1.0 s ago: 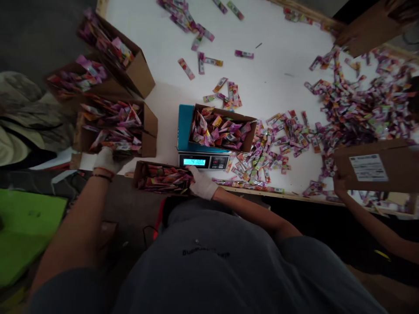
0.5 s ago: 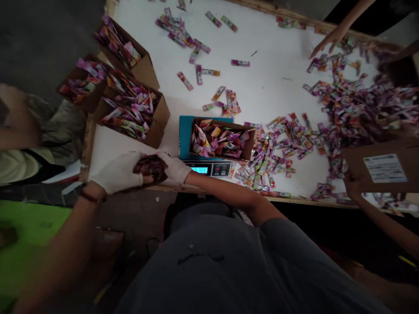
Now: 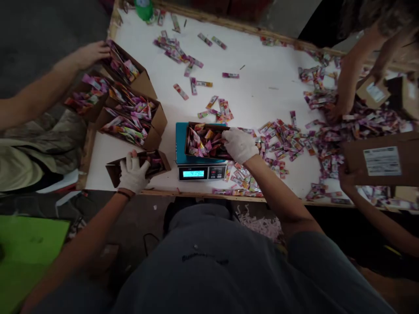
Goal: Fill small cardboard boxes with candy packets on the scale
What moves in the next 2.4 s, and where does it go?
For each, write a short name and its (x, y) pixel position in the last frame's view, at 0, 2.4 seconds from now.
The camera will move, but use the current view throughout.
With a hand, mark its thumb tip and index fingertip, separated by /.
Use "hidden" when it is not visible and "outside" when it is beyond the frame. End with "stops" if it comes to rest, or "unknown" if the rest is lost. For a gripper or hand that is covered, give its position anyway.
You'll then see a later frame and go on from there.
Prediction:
open cardboard box of candy: (138, 167) (137, 144)
left hand: (150, 180)/(150, 161) (172, 138)/(164, 121)
right hand: (225, 140)/(221, 140) (261, 137)/(253, 133)

